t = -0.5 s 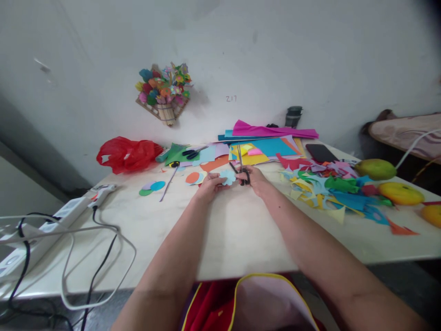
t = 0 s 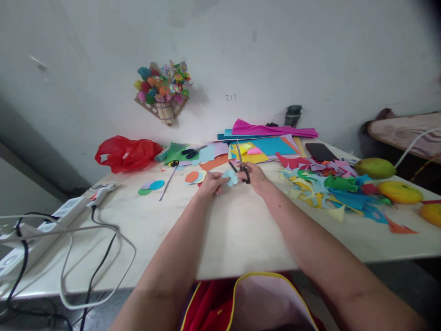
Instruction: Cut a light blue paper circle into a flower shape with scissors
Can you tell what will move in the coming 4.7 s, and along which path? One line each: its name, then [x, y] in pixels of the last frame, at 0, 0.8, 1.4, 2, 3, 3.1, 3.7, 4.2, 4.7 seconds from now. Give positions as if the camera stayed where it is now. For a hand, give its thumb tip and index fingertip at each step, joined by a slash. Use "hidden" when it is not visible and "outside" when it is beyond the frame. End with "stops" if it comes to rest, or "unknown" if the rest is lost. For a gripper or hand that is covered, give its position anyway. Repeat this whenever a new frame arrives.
black-handled scissors: [243, 168] [251, 164] [246, 166] stops
left hand: [230, 179]/[227, 182] [227, 178]/[229, 170] [223, 174]/[225, 165] [227, 176]/[225, 177] [226, 177]/[225, 178] [227, 177]/[225, 178] [226, 176]/[224, 178] [225, 175]/[224, 178] [216, 166]/[224, 174]
right hand: [236, 175]/[238, 167] [241, 166]/[246, 161] [238, 171]/[242, 164] stops

